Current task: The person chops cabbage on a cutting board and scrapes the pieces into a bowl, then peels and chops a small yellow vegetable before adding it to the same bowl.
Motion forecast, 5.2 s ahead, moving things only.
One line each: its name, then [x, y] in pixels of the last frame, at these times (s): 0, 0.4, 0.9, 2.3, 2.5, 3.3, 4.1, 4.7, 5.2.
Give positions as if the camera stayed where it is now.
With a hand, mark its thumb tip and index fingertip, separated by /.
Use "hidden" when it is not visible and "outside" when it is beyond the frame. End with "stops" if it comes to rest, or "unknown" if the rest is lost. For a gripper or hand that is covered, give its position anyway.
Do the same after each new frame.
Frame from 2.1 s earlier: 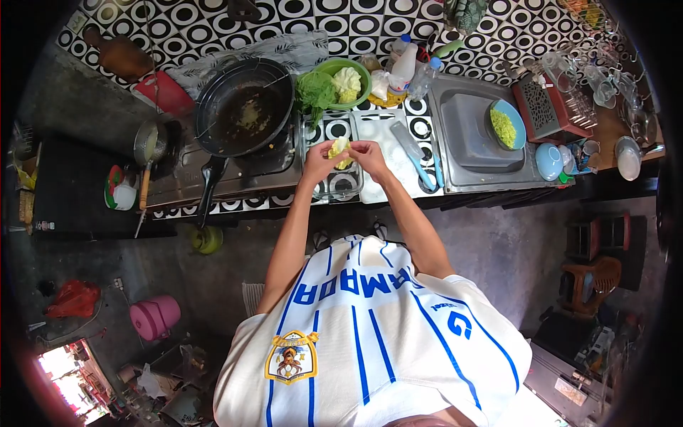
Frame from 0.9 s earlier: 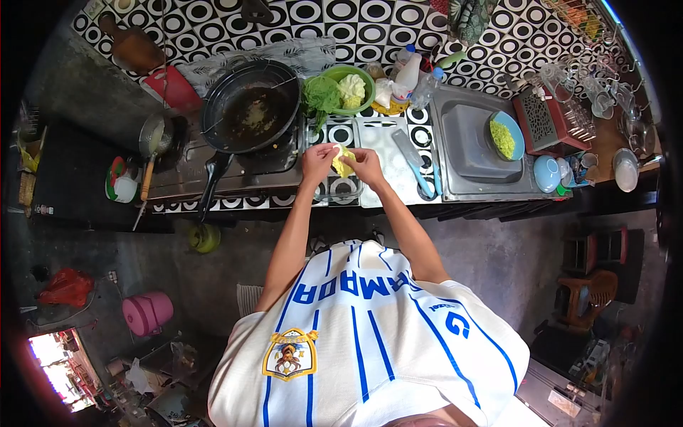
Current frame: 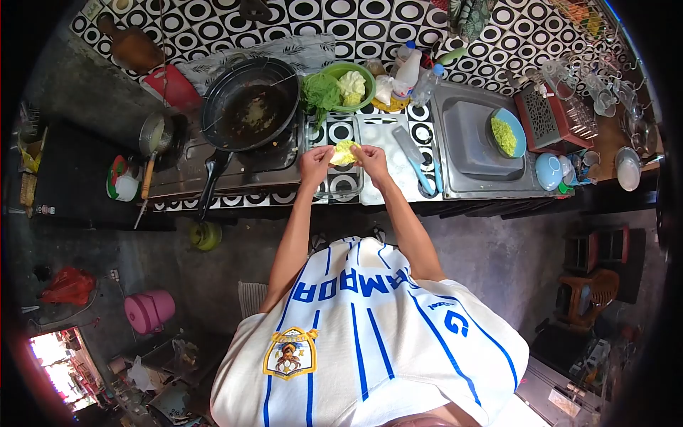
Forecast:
pale yellow cabbage leaf: [344, 154] [339, 165] [342, 157] [350, 161] [350, 161] [337, 157] [334, 164] stops
left hand: [333, 150]/[334, 147] [341, 164]/[337, 152] [338, 157]/[336, 148] [338, 159]/[336, 155] [334, 161]/[335, 146] [340, 156]/[337, 147] [335, 162]/[333, 153] [327, 164]/[325, 155] [326, 165]/[325, 159]
right hand: [352, 147]/[350, 151] [345, 156]/[346, 152] [343, 160]/[344, 150] [350, 165]/[353, 157] [351, 165]/[354, 158] [345, 158]/[346, 151] [342, 162]/[346, 152] [345, 166]/[346, 165] [344, 162]/[346, 158]

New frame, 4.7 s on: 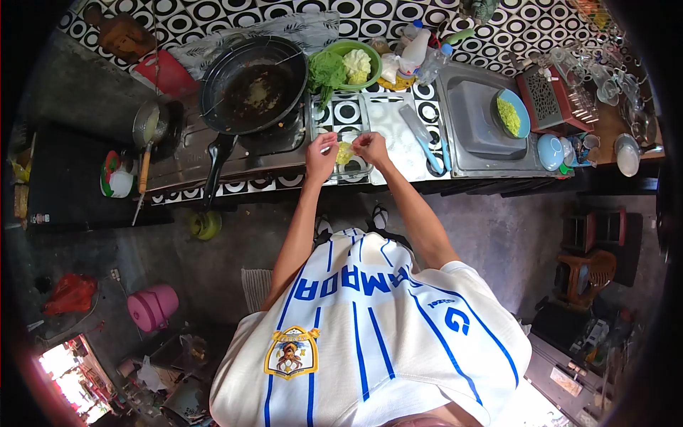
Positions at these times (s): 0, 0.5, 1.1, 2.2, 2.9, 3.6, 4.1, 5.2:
pale yellow cabbage leaf: [344, 153] [344, 149] [348, 144] [352, 131] [356, 134] [354, 136] [352, 136] [362, 145]
left hand: [338, 143]/[335, 135] [336, 145]/[335, 139] [346, 163]/[348, 148] [359, 137]/[353, 125] [349, 136]/[346, 126] [362, 142]/[358, 126] [348, 133]/[348, 128] [343, 138]/[343, 134]
right hand: [353, 146]/[354, 145] [353, 141]/[355, 138] [361, 160]/[357, 157] [368, 133]/[365, 127] [363, 139]/[369, 130] [366, 140]/[366, 131] [359, 136]/[359, 130] [364, 143]/[365, 142]

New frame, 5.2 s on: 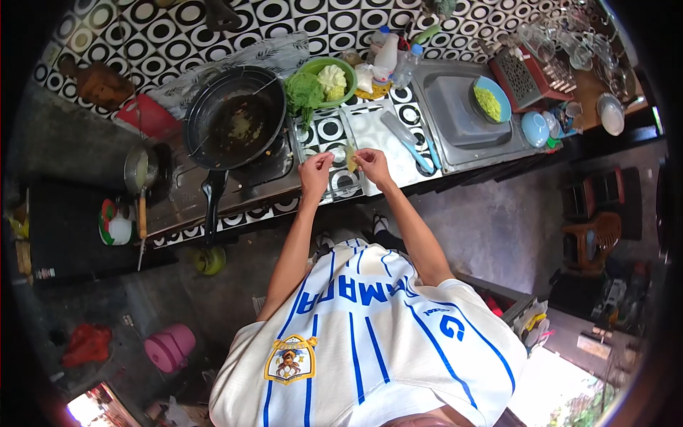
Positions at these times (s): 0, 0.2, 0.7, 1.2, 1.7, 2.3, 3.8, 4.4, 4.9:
pale yellow cabbage leaf: [350, 159] [363, 154] [392, 140] [388, 140] [386, 140] [384, 144] [381, 137] stops
small knife with blue handle: [430, 144] [430, 144] [430, 144] [429, 141] [426, 143] [403, 146] [387, 141] stops
left hand: [331, 156]/[330, 152] [340, 156]/[343, 151] [386, 153]/[385, 138] [395, 162]/[388, 142] [391, 160]/[384, 145] [388, 162]/[382, 157] [382, 150]/[376, 133] stops
right hand: [352, 157]/[353, 156] [367, 153]/[367, 151] [404, 142]/[402, 136] [432, 154]/[431, 148] [432, 147]/[433, 142] [410, 157]/[410, 148] [395, 156]/[391, 141] [393, 158]/[386, 138] [394, 157]/[385, 137]

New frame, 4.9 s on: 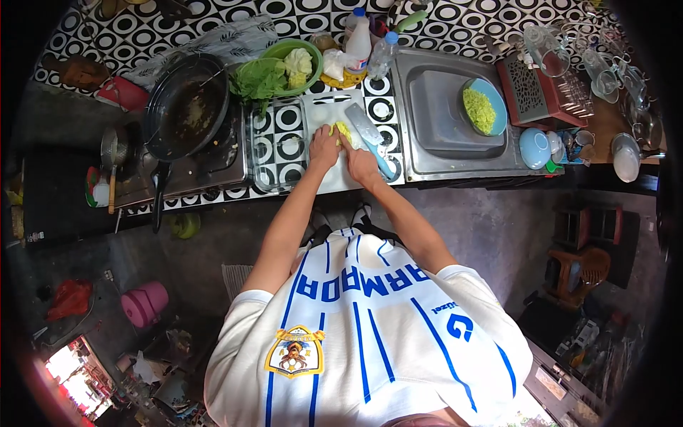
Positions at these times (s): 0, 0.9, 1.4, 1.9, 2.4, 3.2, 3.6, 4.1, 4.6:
small knife with blue handle: [344, 140] [345, 142] [346, 139] [344, 143] [345, 143] [351, 158] [349, 149] [371, 148] [363, 142]
left hand: [340, 148]/[336, 129] [342, 148]/[336, 129] [342, 152]/[337, 132] [343, 152]/[337, 131] [343, 152]/[334, 129] [343, 150]/[333, 132] [336, 140]/[328, 121] [348, 134]/[344, 130] [339, 138]/[339, 126]
right hand: [350, 156]/[343, 133] [354, 167]/[349, 140] [354, 161]/[349, 136] [352, 162]/[346, 138] [356, 164]/[347, 140] [366, 184]/[356, 158] [360, 171]/[353, 147] [374, 172]/[377, 149] [365, 166]/[366, 143]

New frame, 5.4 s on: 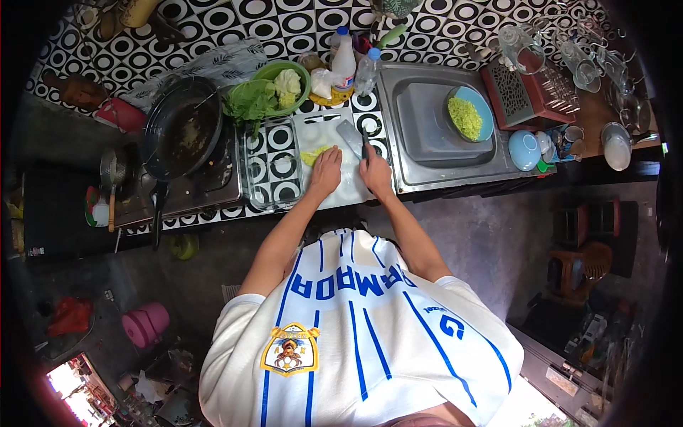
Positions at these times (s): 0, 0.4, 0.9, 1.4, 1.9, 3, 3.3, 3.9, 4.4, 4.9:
pale yellow cabbage leaf: [315, 155] [315, 154] [315, 155] [316, 154] [315, 155] [314, 155] [315, 153] [327, 150] stops
small knife with blue handle: [366, 144] [349, 145] [343, 152] [341, 151] [344, 162] [346, 170] [337, 154] [342, 170] [332, 155] [331, 157]
left hand: [336, 165]/[339, 150] [336, 167]/[337, 151] [334, 169]/[338, 150] [335, 168]/[338, 151] [335, 168]/[339, 150] [330, 165]/[335, 151] [326, 165]/[332, 152] [324, 162]/[328, 150] [323, 165]/[329, 155] [319, 163]/[324, 153]
right hand: [365, 159]/[369, 144] [354, 171]/[354, 151] [347, 173]/[346, 153] [347, 172]/[345, 149] [354, 190]/[349, 163] [355, 197]/[352, 170] [345, 178]/[341, 154] [351, 200]/[349, 171] [341, 182]/[335, 154] [341, 185]/[336, 159]

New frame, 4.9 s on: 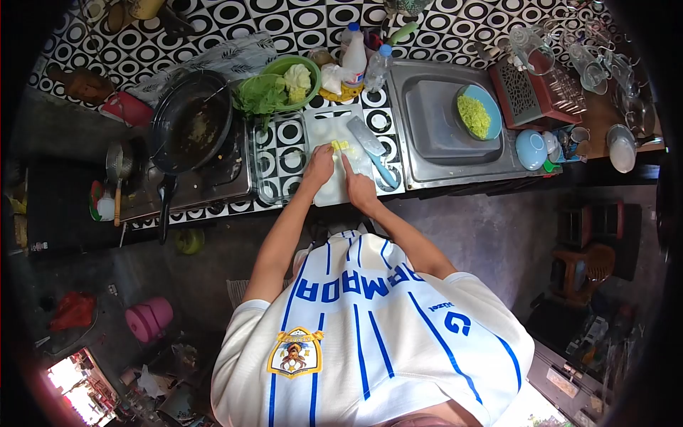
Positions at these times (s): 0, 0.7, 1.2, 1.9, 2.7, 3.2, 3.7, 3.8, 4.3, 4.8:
small knife with blue handle: [341, 153] [346, 164] [336, 152] [340, 156] [347, 173] [334, 161] [340, 159] [336, 157] [337, 163] [339, 165]
left hand: [329, 158]/[334, 149] [332, 161]/[335, 151] [331, 165]/[332, 154] [333, 173]/[333, 160] [333, 177]/[332, 161] [332, 179]/[332, 162] [334, 180]/[332, 163] [333, 180]/[331, 162] [335, 183]/[331, 162] [338, 184]/[332, 162]
right hand: [350, 180]/[346, 155] [357, 190]/[352, 165] [347, 171]/[339, 150] [351, 180]/[343, 156] [362, 198]/[354, 174] [353, 187]/[341, 163] [351, 180]/[343, 158] [348, 177]/[339, 155] [354, 188]/[343, 163] [360, 186]/[343, 165]

